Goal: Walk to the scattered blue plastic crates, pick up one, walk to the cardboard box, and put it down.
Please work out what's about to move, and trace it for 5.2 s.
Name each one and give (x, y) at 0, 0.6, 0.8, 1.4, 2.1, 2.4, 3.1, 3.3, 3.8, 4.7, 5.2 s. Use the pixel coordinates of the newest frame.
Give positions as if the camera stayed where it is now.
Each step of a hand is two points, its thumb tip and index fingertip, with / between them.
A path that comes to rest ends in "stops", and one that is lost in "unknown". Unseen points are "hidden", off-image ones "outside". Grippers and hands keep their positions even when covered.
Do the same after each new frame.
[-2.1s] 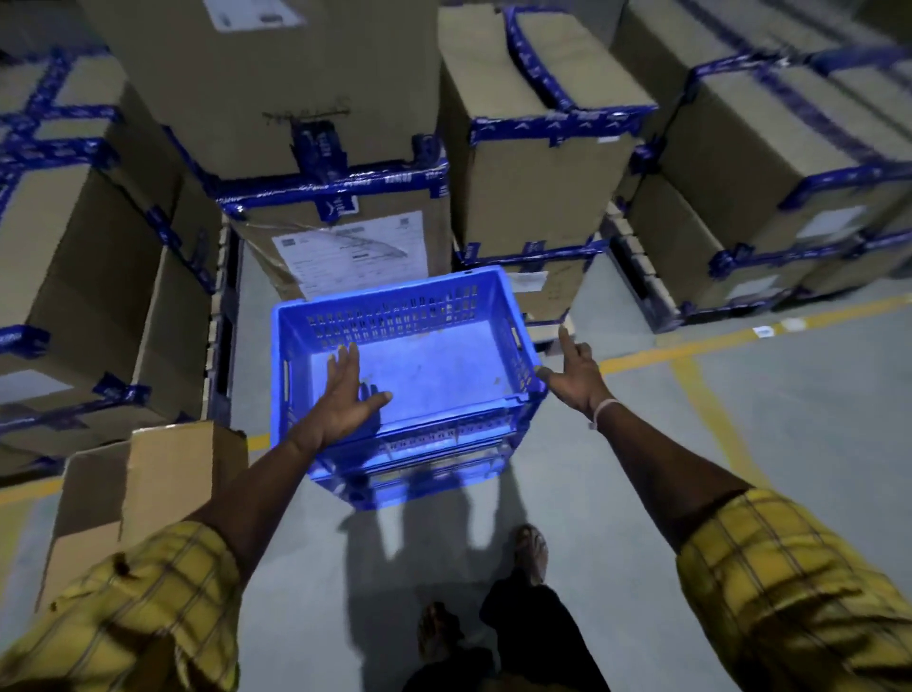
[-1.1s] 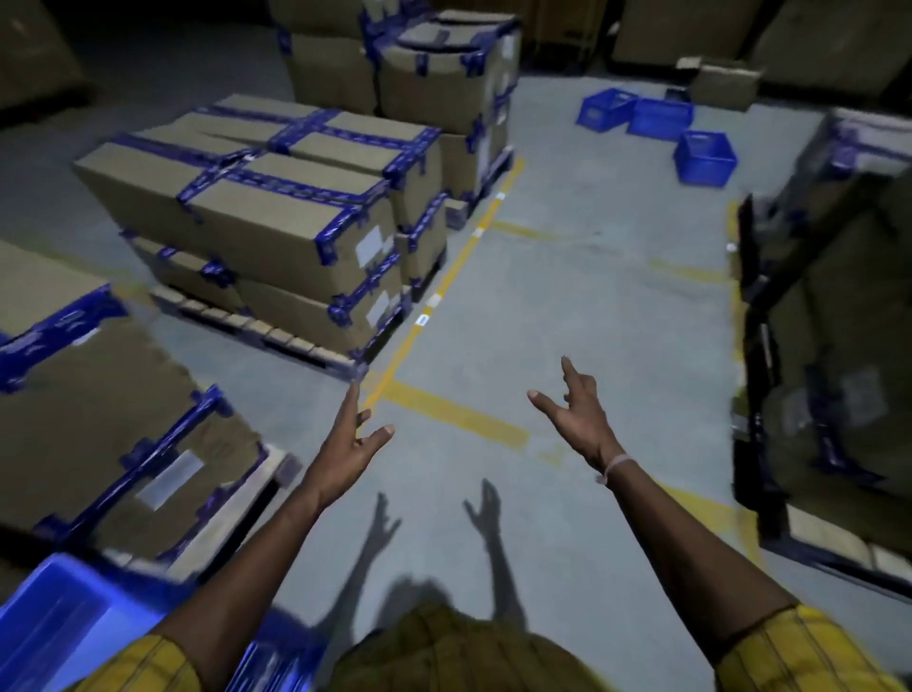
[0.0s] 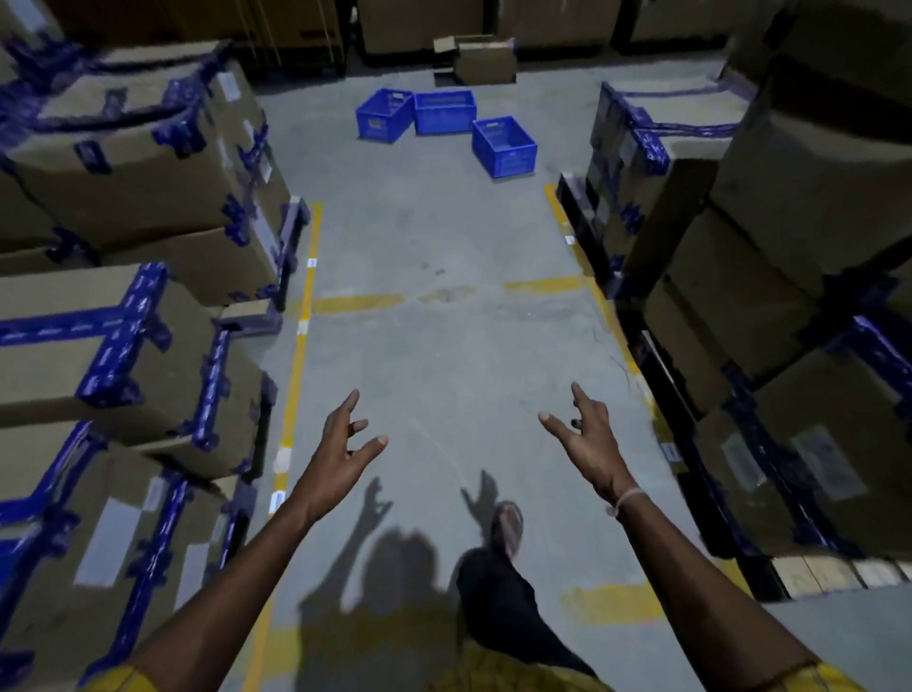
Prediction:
left hand: (383, 437)/(357, 392) (432, 223)/(408, 203) (435, 195)/(412, 183) (451, 89)/(437, 85) (466, 47)/(455, 38) (458, 37)/(450, 30) (471, 17)/(468, 13) (479, 21)/(479, 18) (489, 44)/(494, 44) (493, 124)/(500, 120) (496, 105)/(504, 103)
right hand: (545, 412)/(575, 384) (537, 204)/(556, 195) (530, 175)/(549, 169) (523, 92)/(539, 93) (516, 41)/(529, 46) (506, 33)/(521, 40) (506, 28)/(521, 35) (511, 29)/(525, 40) (513, 49)/(525, 58) (508, 140)/(517, 147) (511, 125)/(521, 130)

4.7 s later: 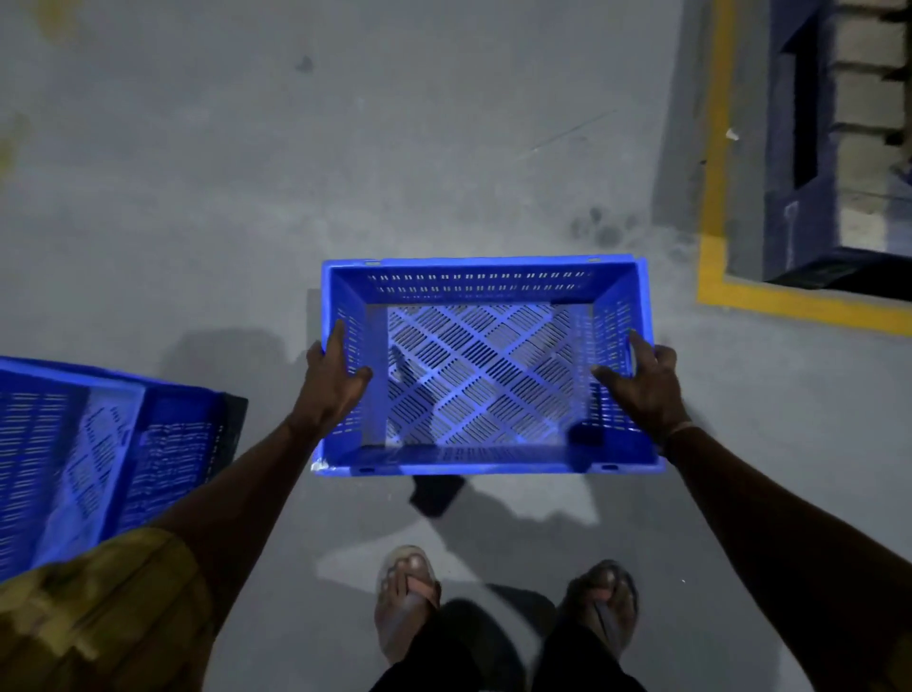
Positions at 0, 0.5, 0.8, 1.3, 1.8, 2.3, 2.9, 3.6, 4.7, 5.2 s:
blue plastic crate: (484, 367) (498, 365) (591, 335) hidden hidden hidden hidden hidden hidden hidden
left hand: (371, 371)/(337, 324) (331, 344)/(320, 291) (296, 235)/(323, 159) unknown
right hand: (590, 374)/(632, 345) (648, 362)/(688, 322) outside unknown

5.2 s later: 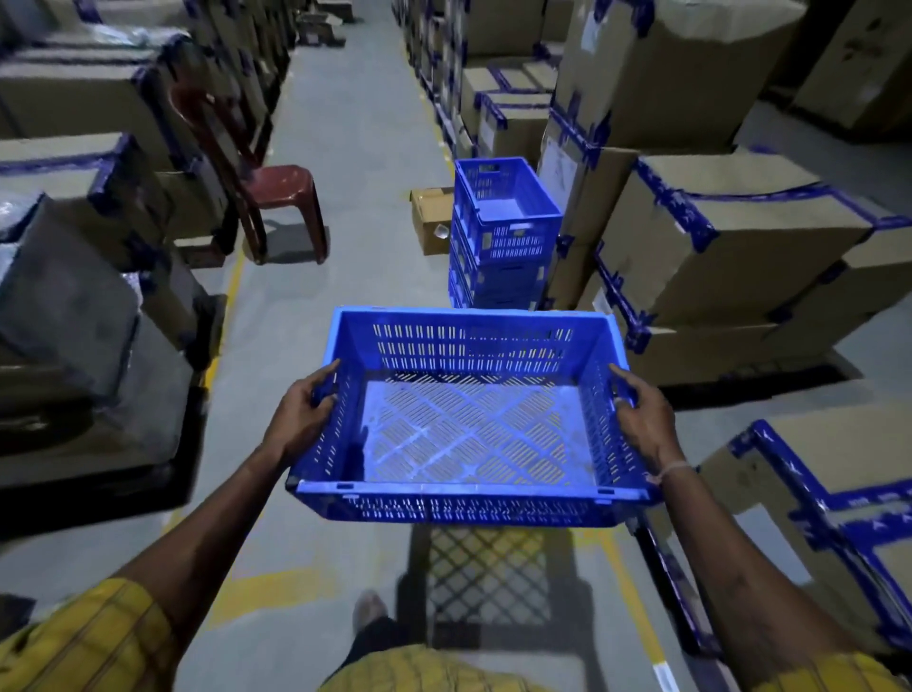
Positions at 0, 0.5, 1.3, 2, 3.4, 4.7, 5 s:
blue plastic crate: (475, 417) (438, 260) (473, 152) (478, 121) (496, 133) (500, 138) (497, 130)
left hand: (327, 397)/(337, 361) (340, 235)/(351, 214) (412, 126)/(424, 114) (453, 96)/(464, 87) (493, 115)/(507, 108) stops
right hand: (621, 406)/(611, 371) (544, 255)/(545, 235) (544, 157)/(552, 147) (532, 144)/(544, 136) (528, 162)/(547, 158) unknown

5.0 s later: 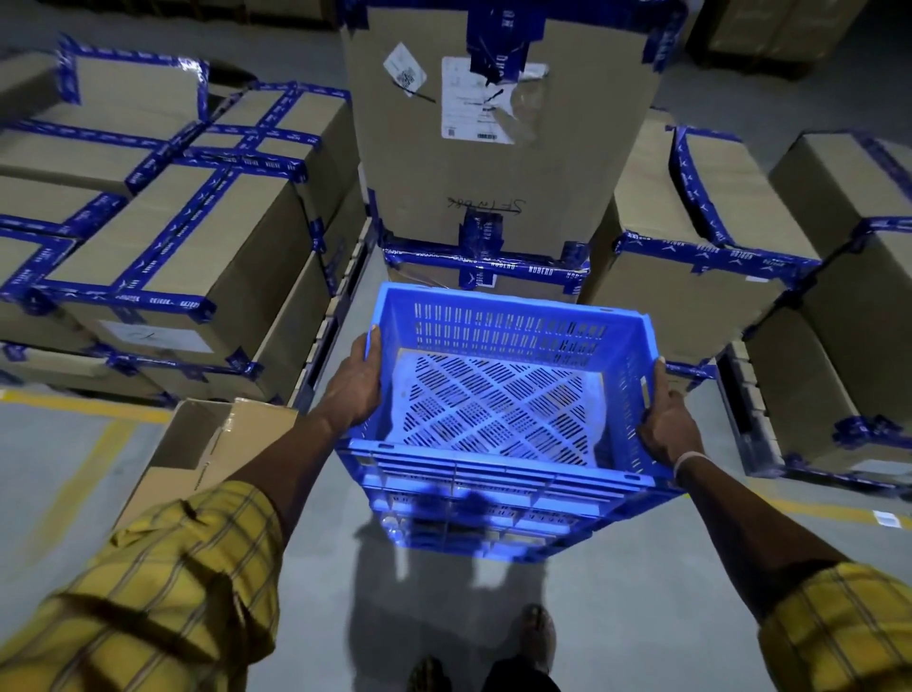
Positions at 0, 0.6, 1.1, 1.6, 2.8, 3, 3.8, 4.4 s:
left hand: (375, 380)/(374, 328) (449, 396)/(439, 343) (686, 416)/(691, 363) outside outside outside outside outside
right hand: (645, 418)/(662, 356) (655, 442)/(693, 403) (889, 528)/outside outside outside outside outside unknown

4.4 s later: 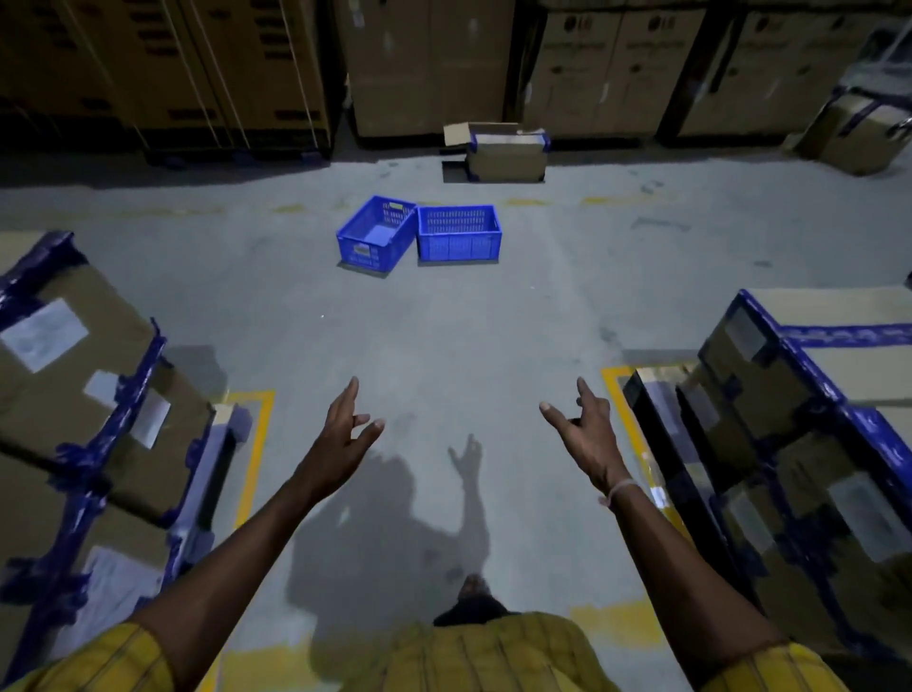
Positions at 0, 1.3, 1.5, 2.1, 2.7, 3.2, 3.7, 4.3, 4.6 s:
blue plastic crate: (459, 233) (459, 233) (459, 233) (459, 233) (459, 233) (458, 232) (463, 216) (458, 133) (446, 85)
left hand: (380, 422)/(356, 378) (434, 143)/(421, 132) (445, 126)/(430, 121) (442, 116)/(432, 109) (436, 180)/(429, 176) (429, 221)/(421, 216) (430, 201)/(425, 197) (414, 118)/(415, 111) (401, 67)/(399, 58)
right hand: (545, 402)/(579, 379) (505, 138)/(522, 139) (506, 118)/(521, 120) (491, 112)/(503, 113) (474, 181)/(484, 179) (482, 217)/(492, 215) (490, 199)/(499, 196) (500, 114)/(498, 107) (490, 67)/(487, 56)

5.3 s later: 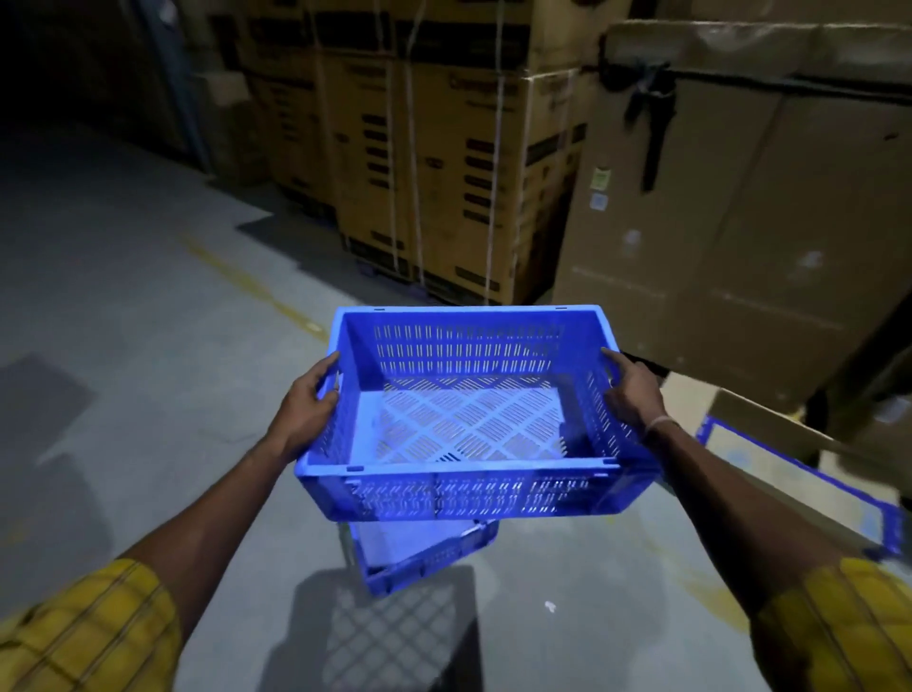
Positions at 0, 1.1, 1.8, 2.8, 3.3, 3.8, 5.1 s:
blue plastic crate: (473, 414) outside outside hidden hidden hidden hidden
left hand: (332, 394)/(336, 356) outside unknown
right hand: (615, 398)/(606, 357) outside outside unknown

